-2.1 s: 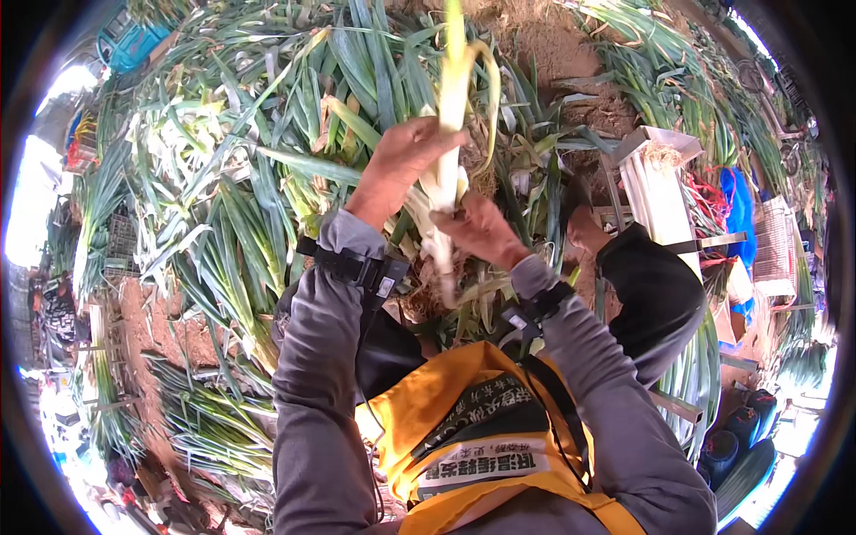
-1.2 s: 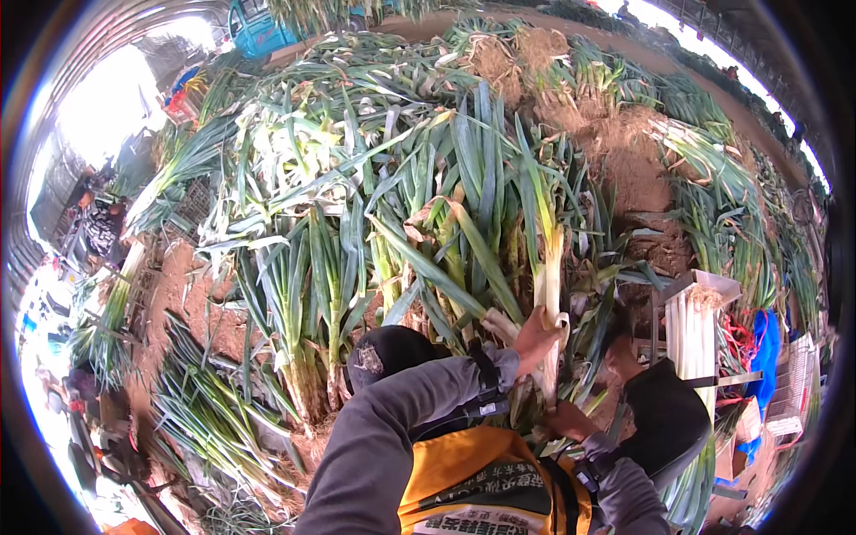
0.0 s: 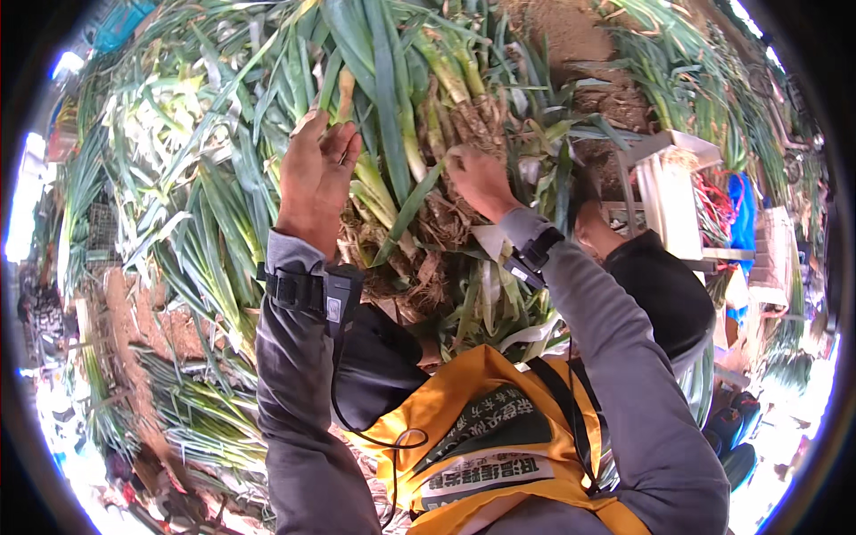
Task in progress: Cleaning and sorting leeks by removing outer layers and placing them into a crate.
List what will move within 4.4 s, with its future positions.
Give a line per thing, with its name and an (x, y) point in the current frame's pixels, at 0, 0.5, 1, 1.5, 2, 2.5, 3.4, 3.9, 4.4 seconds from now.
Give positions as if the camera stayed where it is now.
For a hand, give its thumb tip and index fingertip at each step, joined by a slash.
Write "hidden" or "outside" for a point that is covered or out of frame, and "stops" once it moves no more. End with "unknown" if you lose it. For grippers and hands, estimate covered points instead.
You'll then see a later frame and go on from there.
large leek with long white stalk: (404, 120) (403, 122) (399, 142) (392, 140) (471, 117) (498, 124) (402, 158) (404, 156) (459, 150)
left hand: (317, 112)/(323, 114) (324, 95)/(335, 92) (325, 93)/(341, 90) (316, 95)/(326, 93) (402, 90)/(411, 102) (480, 101)/(486, 104) (392, 92)/(394, 92) (363, 93)/(375, 94) (424, 92)/(438, 89)
right hand: (446, 166)/(453, 160) (429, 201)/(427, 171) (445, 252)/(450, 240) (419, 212)/(429, 198) (505, 248)/(497, 224) (524, 300)/(517, 277) (483, 180)/(482, 177) (509, 281)/(523, 266) (467, 256)/(474, 237)

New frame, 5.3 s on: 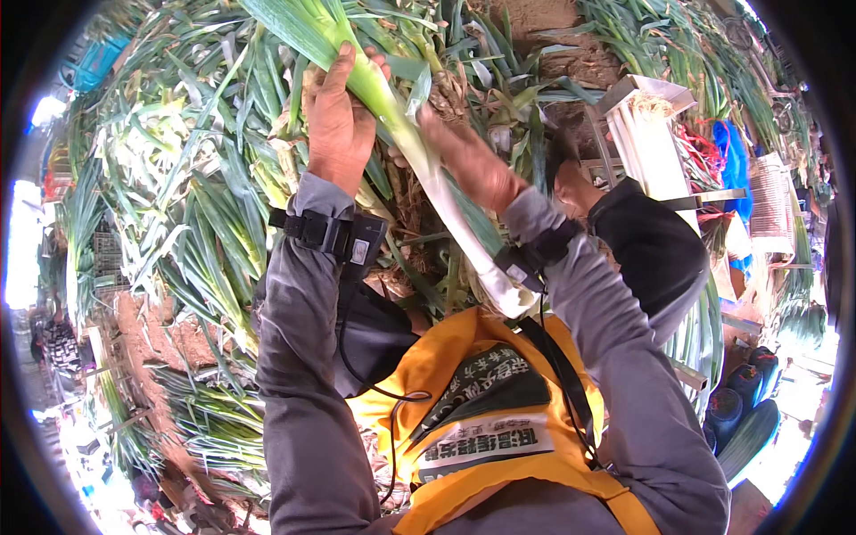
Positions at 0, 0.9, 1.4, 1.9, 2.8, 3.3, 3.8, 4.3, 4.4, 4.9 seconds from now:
large leek with long white stalk: (399, 127) (328, 104) (305, 141) (346, 123) (392, 126) (302, 145) (291, 155) (303, 140) (290, 148) (281, 142)
left hand: (341, 53)/(350, 48) (238, 12)/outside (207, 89)/(240, 68) (275, 44)/(299, 32) (368, 36)/(349, 34) (210, 75)/(208, 75) (188, 109)/(201, 104) (254, 100)/(265, 104) (247, 104)/(257, 107) (228, 117)/(233, 120)
right hand: (418, 124)/(405, 149) (428, 122)/(441, 124) (458, 183)/(470, 161) (298, 71)/(324, 42) (443, 115)/(455, 102) (500, 190)/(505, 187) (449, 215)/(453, 179) (414, 189)/(405, 171) (411, 198)/(396, 183) (523, 242)/(519, 233)

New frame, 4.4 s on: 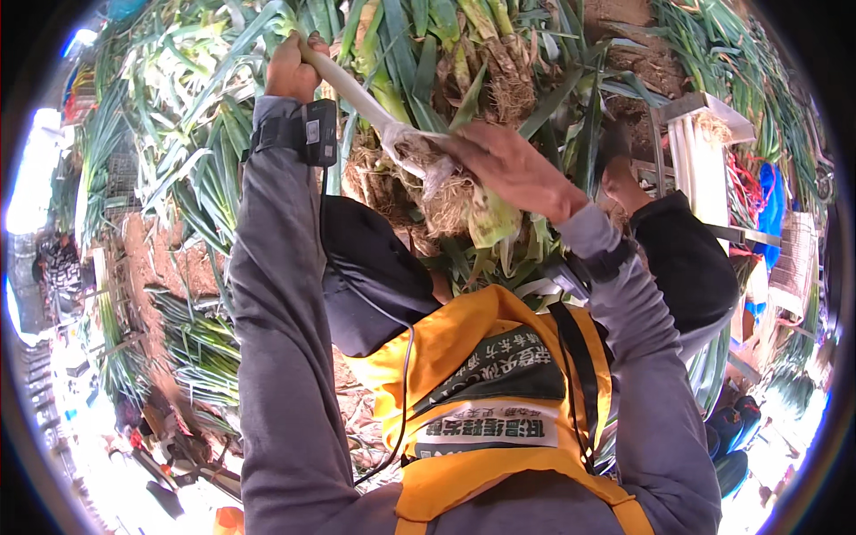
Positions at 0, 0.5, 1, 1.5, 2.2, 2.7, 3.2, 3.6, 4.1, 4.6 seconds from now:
large leek with long white stalk: (337, 80) (324, 76) (333, 47) (335, 71) (340, 31) (371, 18) (399, 13) (425, 22) (430, 34) (441, 33)
left hand: (293, 32)/(303, 37) (270, 43)/(274, 47) (242, 25)/(265, 15) (270, 32)/(285, 31) outside outside outside outside outside outside
right hand: (468, 156)/(454, 136) (573, 228)/(570, 217) (439, 190)/(439, 162) (486, 224)/(477, 207) (508, 221)/(513, 215) (432, 96)/(443, 63) (473, 76)/(485, 56) (472, 101)/(487, 91) (470, 103)/(485, 95) (461, 95)/(475, 84)

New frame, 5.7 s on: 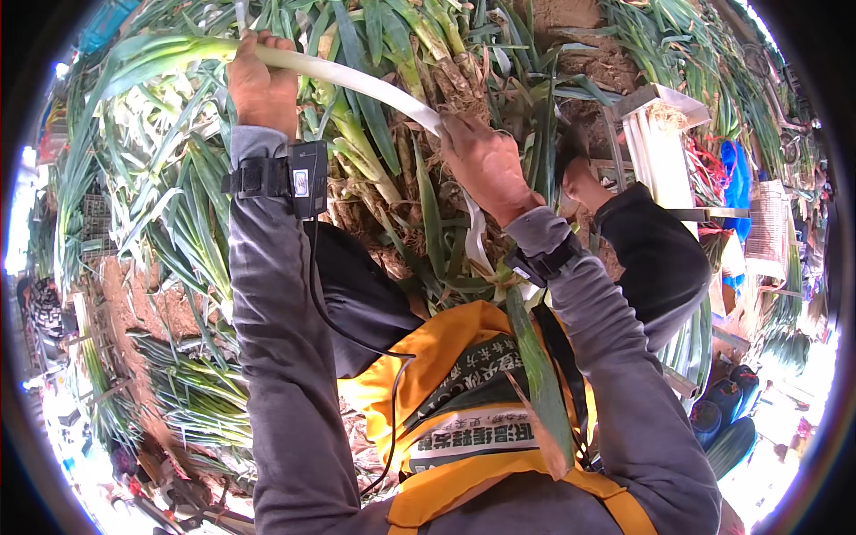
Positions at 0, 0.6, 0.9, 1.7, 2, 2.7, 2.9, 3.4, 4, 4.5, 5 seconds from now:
large leek with long white stalk: (321, 70) (312, 70) (322, 67) (318, 58) (319, 61) (335, 82) (321, 80) (309, 75) (321, 86) (294, 92) (359, 29)
left hand: (247, 32)/(256, 32) (239, 60)/(255, 57) (240, 55)/(258, 52) (241, 9)/outside (241, 17)/outside outside (227, 5)/outside (203, 60)/(218, 51) (213, 80)/(233, 68) (219, 93)/(240, 85) (334, 21)/(341, 21)
right hand: (446, 138)/(450, 122) (455, 133)/(459, 123) (468, 126)/(469, 116) (424, 131)/(425, 122) (416, 143)/(417, 124) (444, 139)/(444, 146) (549, 125)/(541, 125) (561, 243)/(538, 202) (466, 148)/(463, 123) (607, 256)/(582, 254) (438, 121)/(434, 101)

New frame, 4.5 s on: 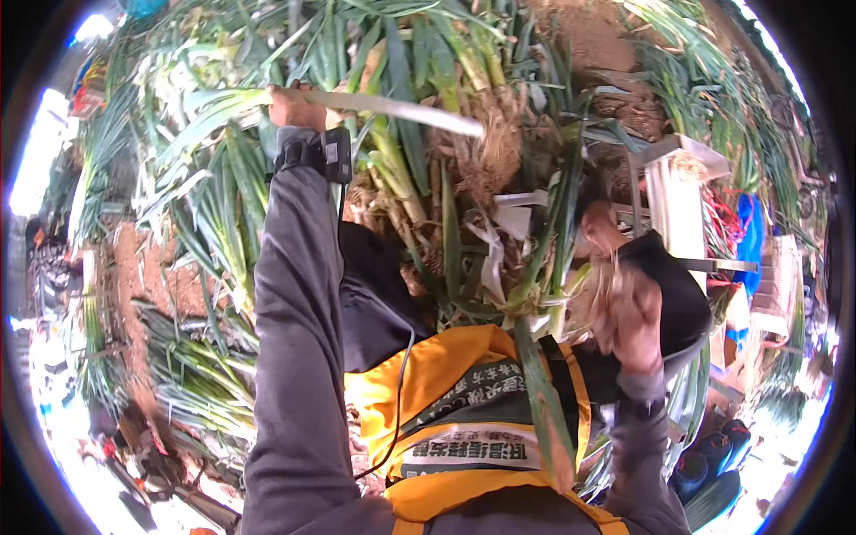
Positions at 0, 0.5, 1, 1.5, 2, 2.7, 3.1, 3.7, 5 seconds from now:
large leek with long white stalk: (341, 100) (413, 53) (561, 95) (701, 236) (748, 329) (716, 287) (700, 240) stops
slender leek with dirty skin: hidden hidden hidden hidden hidden hidden hidden (510, 71) (515, 102)
leek with broad green leaves: hidden hidden hidden hidden hidden hidden hidden (489, 68) (496, 97)
left hand: (270, 88)/(291, 84) (394, 41)/(400, 42) (486, 59)/(495, 67) (542, 110)/(542, 115) (537, 141)/(538, 146) (545, 180)/(543, 183) (563, 175)/(561, 181) (413, 63)/(419, 66) (441, 92)/(445, 94)
right hand: (615, 291)/(593, 287) (478, 151)/(475, 131) (638, 122)/(614, 114) unknown

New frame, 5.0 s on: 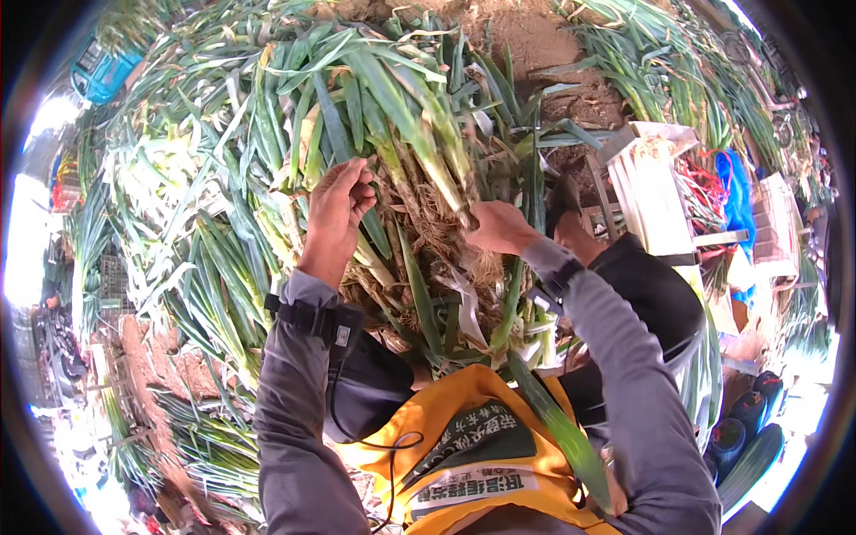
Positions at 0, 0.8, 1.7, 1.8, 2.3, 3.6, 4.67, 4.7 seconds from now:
slender leek with dirty skin: (448, 140) (442, 151) (458, 152) (466, 152) (504, 222) (356, 199) (327, 252) (343, 249)
leek with broad green leaves: (421, 147) (400, 164) (387, 169) (399, 172) (392, 188) stops
left hand: (358, 167)/(364, 167) (425, 207)/(422, 215) (429, 231)/(411, 228) (433, 222)/(415, 215) (437, 162)/(462, 180) (286, 136)/(292, 115) (270, 207)/(262, 185) (266, 210)/(260, 189)
right hand: (468, 232)/(479, 218) (438, 264)/(454, 249) (491, 257)/(499, 258) (497, 234)/(502, 239) (569, 347)/(570, 330) (360, 193)/(367, 194) (485, 361)/(496, 346) (487, 367)/(494, 350)

